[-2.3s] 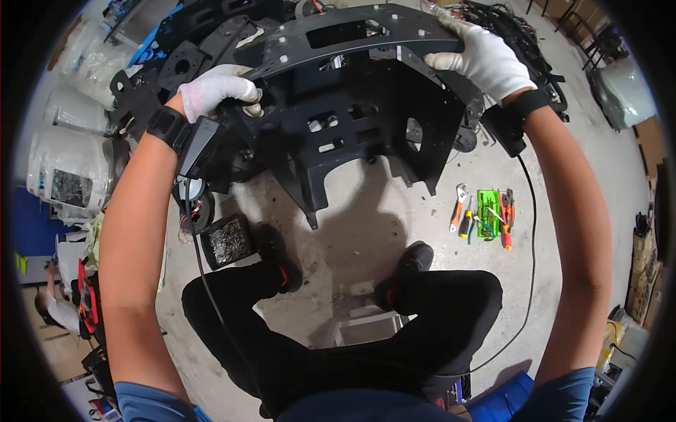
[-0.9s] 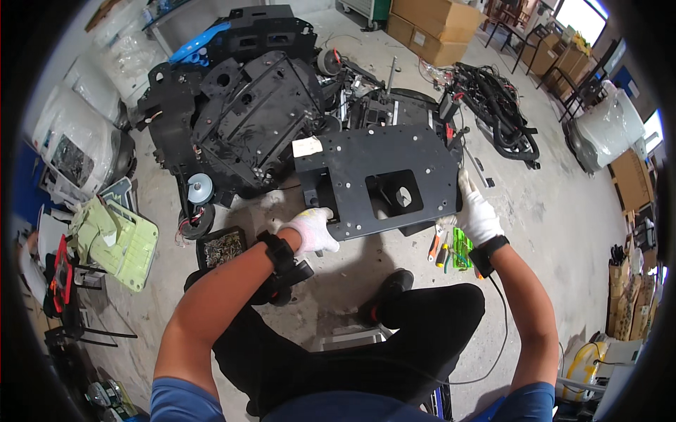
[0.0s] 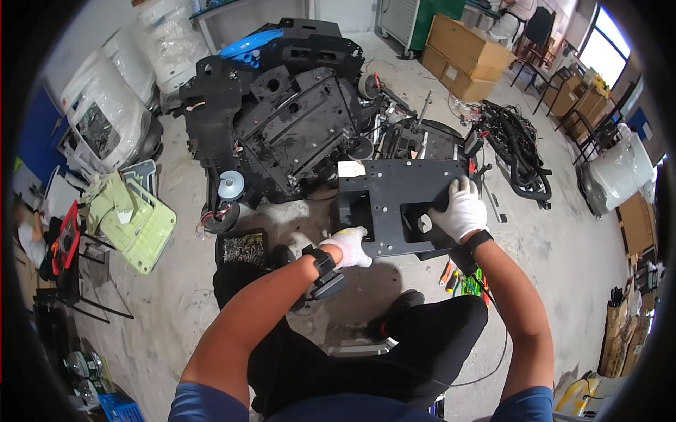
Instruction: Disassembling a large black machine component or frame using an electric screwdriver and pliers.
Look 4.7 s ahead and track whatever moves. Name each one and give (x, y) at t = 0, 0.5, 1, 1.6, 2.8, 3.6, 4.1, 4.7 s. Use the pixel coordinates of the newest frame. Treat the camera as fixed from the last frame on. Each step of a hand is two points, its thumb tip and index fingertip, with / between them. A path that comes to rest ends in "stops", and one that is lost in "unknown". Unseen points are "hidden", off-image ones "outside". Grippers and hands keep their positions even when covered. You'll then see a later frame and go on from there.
large black metal frame: (401, 208) (397, 205) (392, 198) (402, 211) (426, 168) (502, 176) (557, 212) (562, 281)
left hand: (366, 262)/(362, 235) (373, 269)/(364, 238) (316, 201)/(312, 199) (186, 239)/(189, 244) (142, 237)/(149, 244) (171, 231)/(171, 236) (190, 192)/(189, 199) (229, 160)/(220, 166)
right hand: (439, 211)/(464, 181) (392, 200)/(396, 220) (394, 218)/(401, 234) (428, 212)/(413, 196) (508, 133)/(516, 168) (572, 168)/(568, 201) (618, 212)/(615, 243) (622, 296)/(608, 319)

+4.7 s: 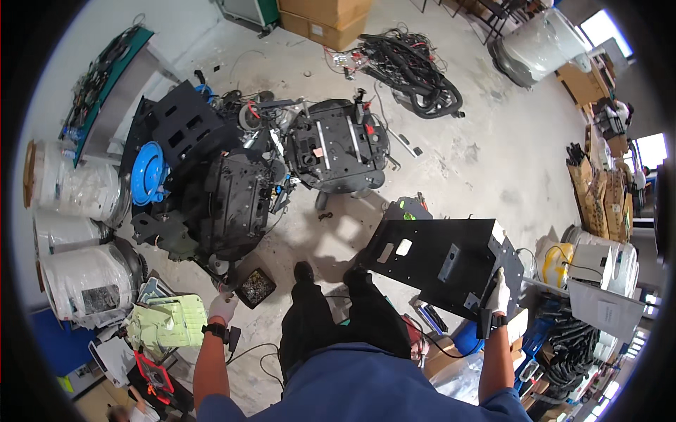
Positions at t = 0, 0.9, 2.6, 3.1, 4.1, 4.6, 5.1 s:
large black metal frame: (444, 264) (479, 244) (523, 92) (503, 49) (437, 2) outside outside
left hand: (236, 298)/(231, 297) (280, 234)/(274, 232) (354, 231)/(351, 237) (405, 230)/(402, 233) (395, 147)/(394, 156) (407, 172)/(412, 178) (413, 161)/(415, 167)
right hand: (503, 268)/(490, 284) (514, 248)/(517, 267) (536, 86)/(542, 92) (518, 42)/(520, 41) (457, 2)/(456, 0) outside outside

